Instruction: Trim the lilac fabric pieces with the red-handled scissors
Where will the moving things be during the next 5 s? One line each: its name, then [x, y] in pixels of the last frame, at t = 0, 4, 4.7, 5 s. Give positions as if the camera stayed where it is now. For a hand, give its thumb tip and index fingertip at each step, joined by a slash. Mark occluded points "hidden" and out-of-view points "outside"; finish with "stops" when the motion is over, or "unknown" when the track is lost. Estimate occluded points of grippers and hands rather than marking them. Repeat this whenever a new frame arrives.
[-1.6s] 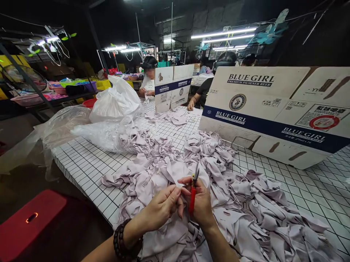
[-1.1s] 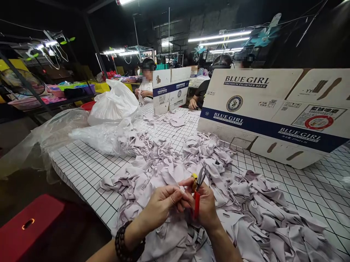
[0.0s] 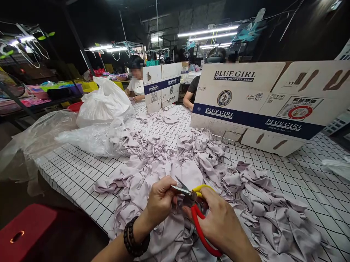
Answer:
red-handled scissors: [197, 205] [278, 175] [242, 164] [226, 160]
lilac fabric piece: hidden [240, 198] [216, 196] [205, 192]
left hand: [178, 188]/[178, 194] [170, 173]/[167, 165] [209, 196]/[203, 198] [190, 186]/[190, 192]
right hand: [187, 206]/[197, 205] [252, 171]/[266, 172] [217, 169]/[225, 163] [204, 164]/[214, 159]

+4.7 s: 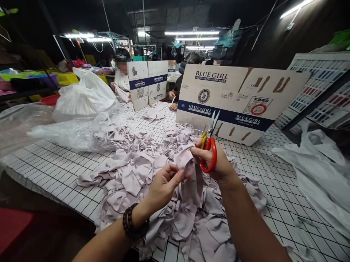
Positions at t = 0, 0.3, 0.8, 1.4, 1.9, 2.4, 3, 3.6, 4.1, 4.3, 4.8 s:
red-handled scissors: [208, 144] [197, 142] [177, 155] [196, 118] [210, 200] [192, 189] [198, 206] [194, 206] stops
lilac fabric piece: [189, 171] [181, 169] [158, 167] [162, 139] [175, 187] [177, 195] [178, 199] [177, 200] stops
left hand: [184, 171]/[180, 175] [170, 166]/[170, 173] [151, 153]/[157, 147] [141, 161]/[142, 169] [171, 193]/[178, 198] [174, 191]/[179, 197] [176, 186]/[178, 197] [176, 188]/[176, 198] [177, 188]/[176, 199] [177, 188]/[174, 199] [177, 189]/[177, 200]
right hand: [190, 149]/[198, 146] [181, 146]/[190, 143] [166, 166]/[171, 163] [176, 127]/[185, 123] [201, 202]/[206, 193] [174, 193]/[183, 189] [186, 208]/[198, 205] [182, 204]/[195, 205] [185, 207]/[199, 210] [185, 205]/[199, 210] [186, 205]/[202, 213]

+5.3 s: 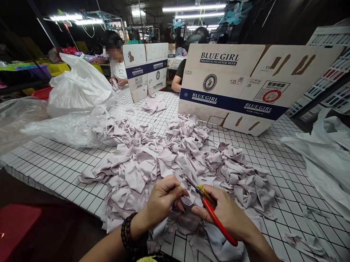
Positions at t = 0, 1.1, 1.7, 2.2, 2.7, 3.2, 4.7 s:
red-handled scissors: [207, 204] hidden [192, 183] [181, 183] [180, 178] [195, 188] [193, 196]
lilac fabric piece: [186, 200] [190, 160] [172, 178] [164, 173] [167, 170] [169, 171] [169, 172]
left hand: [186, 186]/[185, 198] [155, 132]/[158, 141] [173, 189]/[168, 193] [177, 188]/[175, 197] [166, 177]/[169, 187] [172, 175]/[174, 183] [172, 180]/[174, 192]

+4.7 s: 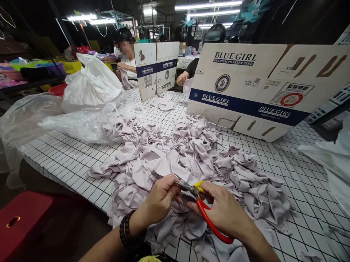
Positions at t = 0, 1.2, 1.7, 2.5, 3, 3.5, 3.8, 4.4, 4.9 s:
red-handled scissors: [201, 202] [191, 192] [220, 176] [194, 170] [211, 155] [204, 170] [216, 175] [200, 183] [217, 207]
lilac fabric piece: [178, 175] [176, 173] [150, 182] hidden hidden hidden hidden hidden hidden
lilac fabric piece: hidden hidden hidden [158, 165] [176, 156] [179, 174] [187, 178] [183, 188] [193, 198]
left hand: [181, 183]/[181, 196] [179, 180]/[180, 184] [153, 147]/[147, 146] [157, 158]/[156, 160] [152, 142]/[152, 145] [170, 190]/[180, 194] [177, 183]/[183, 191] [184, 190]/[190, 201] [193, 185]/[193, 199]
right hand: [191, 202]/[205, 202] [186, 195]/[191, 187] [200, 177]/[207, 188] [178, 172]/[184, 173] [197, 157]/[201, 153] [192, 169]/[195, 167] [199, 170]/[203, 170] [189, 186]/[192, 183] [206, 207]/[218, 206]

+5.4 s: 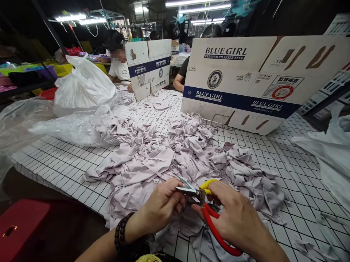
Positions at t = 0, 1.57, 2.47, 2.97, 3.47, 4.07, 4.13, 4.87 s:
red-handled scissors: [207, 204] [234, 195] [215, 156] [178, 193] [184, 186] [194, 193] [200, 196] [192, 205]
lilac fabric piece: [185, 200] [198, 198] [176, 169] [165, 181] [164, 181] [170, 180] [172, 180] [175, 181]
left hand: [185, 188]/[183, 204] [166, 186]/[171, 194] [159, 201]/[154, 192] [161, 206]/[165, 207] [165, 210]/[170, 210] [168, 188]/[170, 195] [170, 187]/[171, 195] [174, 190]/[173, 200]
right hand: [198, 203]/[206, 202] [213, 192]/[218, 193] [203, 155]/[212, 157] [172, 198]/[176, 195] [172, 189]/[176, 185] [176, 195]/[182, 189] [181, 201]/[190, 193] [184, 207]/[193, 206]

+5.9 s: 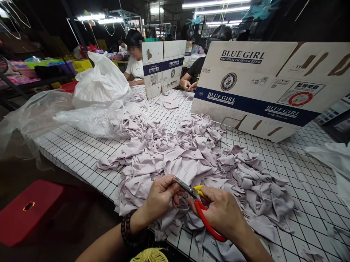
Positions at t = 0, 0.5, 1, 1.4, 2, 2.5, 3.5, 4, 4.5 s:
red-handled scissors: [200, 202] [192, 177] [196, 194] [199, 198] [199, 199] [197, 199] [227, 178] hidden hidden
lilac fabric piece: [185, 173] [179, 170] [180, 170] [183, 172] [184, 173] [183, 173] [143, 115] hidden hidden
lilac fabric piece: hidden hidden hidden hidden hidden hidden hidden [162, 132] [169, 129]
left hand: [185, 184]/[182, 193] [178, 176]/[178, 184] [177, 179]/[177, 189] [179, 183]/[179, 191] [179, 184]/[181, 193] [179, 183]/[181, 193] [151, 101]/[153, 110] [166, 124]/[164, 122] [171, 123]/[172, 128]
right hand: [191, 199]/[202, 206] [186, 173]/[190, 175] [191, 191]/[197, 194] [198, 196]/[202, 198] [195, 196]/[205, 203] [194, 197]/[201, 204] [211, 173]/[213, 188] unknown

